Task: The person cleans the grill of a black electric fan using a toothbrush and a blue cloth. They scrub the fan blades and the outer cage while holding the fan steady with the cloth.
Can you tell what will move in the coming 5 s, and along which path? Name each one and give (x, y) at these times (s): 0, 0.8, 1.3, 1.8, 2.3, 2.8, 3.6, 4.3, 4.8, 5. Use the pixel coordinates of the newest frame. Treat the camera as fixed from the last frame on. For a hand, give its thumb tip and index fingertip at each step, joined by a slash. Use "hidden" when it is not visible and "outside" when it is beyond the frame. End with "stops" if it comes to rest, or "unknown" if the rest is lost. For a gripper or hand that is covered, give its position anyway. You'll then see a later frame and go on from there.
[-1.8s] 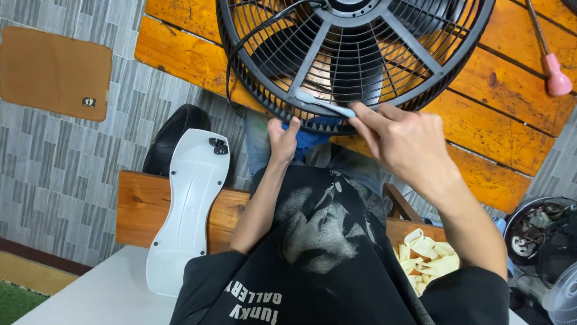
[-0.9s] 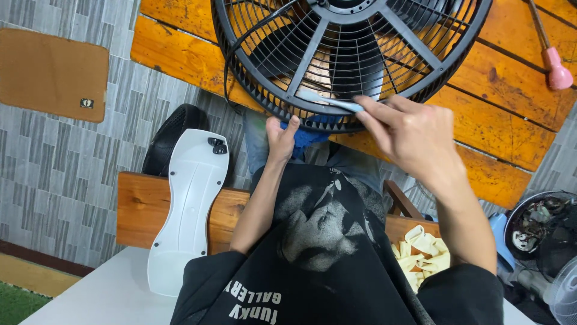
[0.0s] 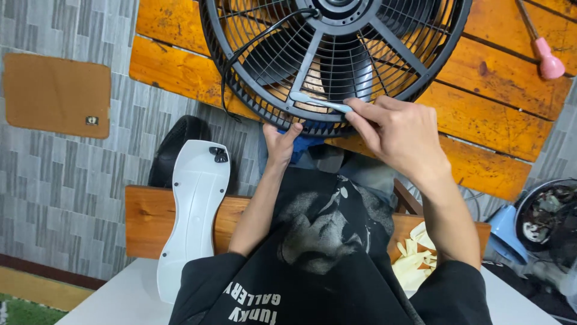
light blue toothbrush: (333, 105) (365, 105) (373, 93) (344, 78) (369, 84) (353, 74) (360, 68) (372, 64) (363, 62) (375, 60)
blue cloth: (307, 142) (308, 146) (313, 147) (311, 150) (307, 150) (305, 151) stops
black electric fan: (337, 44) (333, 46) (336, 41) (334, 35) (333, 35) stops
left hand: (300, 121)/(291, 107) (302, 123)/(296, 115) (307, 123)/(296, 103) (305, 118)/(295, 101) (304, 119)/(295, 102) (300, 118)/(290, 101) (304, 119)/(299, 117) (303, 121)/(299, 119) (304, 122)/(298, 112) (303, 121)/(294, 107)
right hand: (354, 113)/(347, 108) (383, 115)/(379, 112) (391, 99)/(391, 90) (363, 81)/(363, 69) (388, 88)/(387, 81) (370, 79)/(371, 69) (377, 72)/(380, 64) (391, 65)/(392, 57) (379, 64)/(378, 56) (393, 60)/(391, 53)

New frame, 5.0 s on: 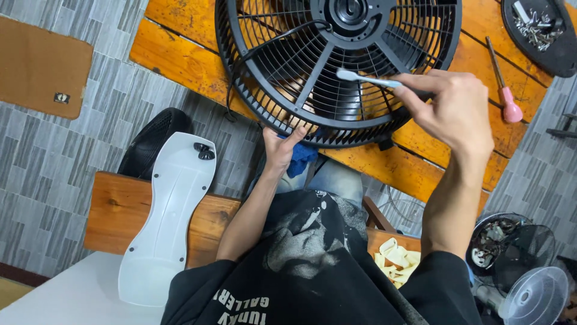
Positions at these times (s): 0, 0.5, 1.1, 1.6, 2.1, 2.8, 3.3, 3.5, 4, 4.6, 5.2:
light blue toothbrush: (380, 81) (364, 74) (382, 76) (370, 69) (377, 67) (369, 65) (389, 59) (368, 62) (400, 86) (319, 170) (311, 180)
blue cloth: (301, 158) (303, 158) (302, 159) (303, 158) (301, 157) (298, 160) (298, 160) (297, 159) (296, 161) (289, 172) (300, 177)
black electric fan: (340, 52) (340, 54) (339, 52) (337, 54) (338, 55) (335, 57) (335, 58) (335, 59) (334, 60) (332, 69) (332, 69)
left hand: (304, 126)/(297, 113) (304, 129)/(299, 121) (302, 128)/(296, 114) (304, 130)/(297, 119) (302, 131)/(299, 121) (300, 132)/(295, 122) (301, 133)/(295, 121) (299, 134)/(294, 122) (296, 135)/(291, 140) (272, 162)/(279, 149) (295, 180)/(296, 171)
right hand: (397, 84)/(394, 78) (378, 77)/(378, 70) (397, 80)/(396, 74) (384, 72)/(384, 66) (394, 68)/(392, 63) (387, 68)/(385, 60) (408, 62)/(402, 56) (386, 65)/(380, 57) (414, 92)/(413, 85) (327, 176)/(323, 169) (323, 191)/(312, 184)

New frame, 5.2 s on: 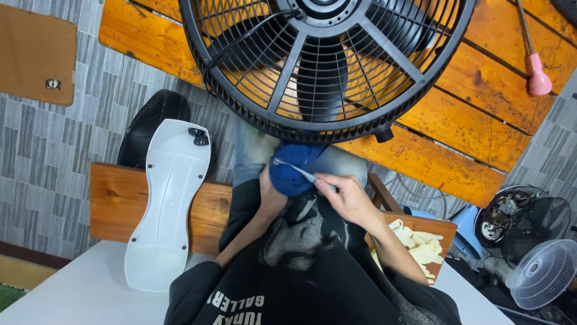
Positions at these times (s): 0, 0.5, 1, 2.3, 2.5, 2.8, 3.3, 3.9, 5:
light blue toothbrush: (305, 173) (315, 192) (380, 143) (341, 108) (379, 112) (340, 105) (347, 104) (343, 99) (355, 94)
blue cloth: (294, 169) (299, 178) (308, 169) (300, 155) (297, 154) (294, 153) stops
left hand: (289, 173)/(290, 162) (295, 185)/(292, 172) (311, 163)/(306, 151) (299, 145)/(300, 137) (297, 145)/(297, 137) (296, 144)/(294, 134) (296, 146)/(291, 135) (295, 148)/(286, 135) (293, 151)/(278, 134)
right hand: (318, 185)/(307, 178) (321, 185)/(335, 211) (397, 154)/(392, 141) (360, 111)/(360, 102) (402, 115)/(406, 106) (361, 106)/(362, 98) (367, 106)/(367, 101) (364, 100)/(363, 95) (373, 95)/(373, 89)

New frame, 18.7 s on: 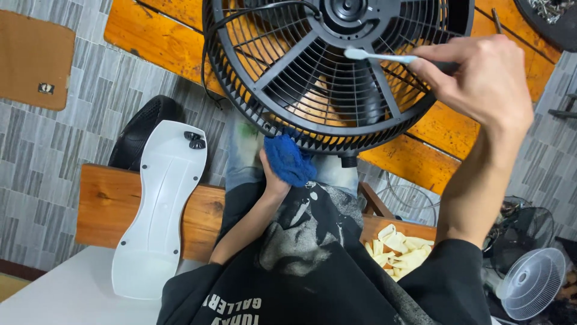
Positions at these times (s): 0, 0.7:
light blue toothbrush: (394, 58) (363, 58)
right hand: (418, 61)/(419, 53) (382, 64)/(380, 56)

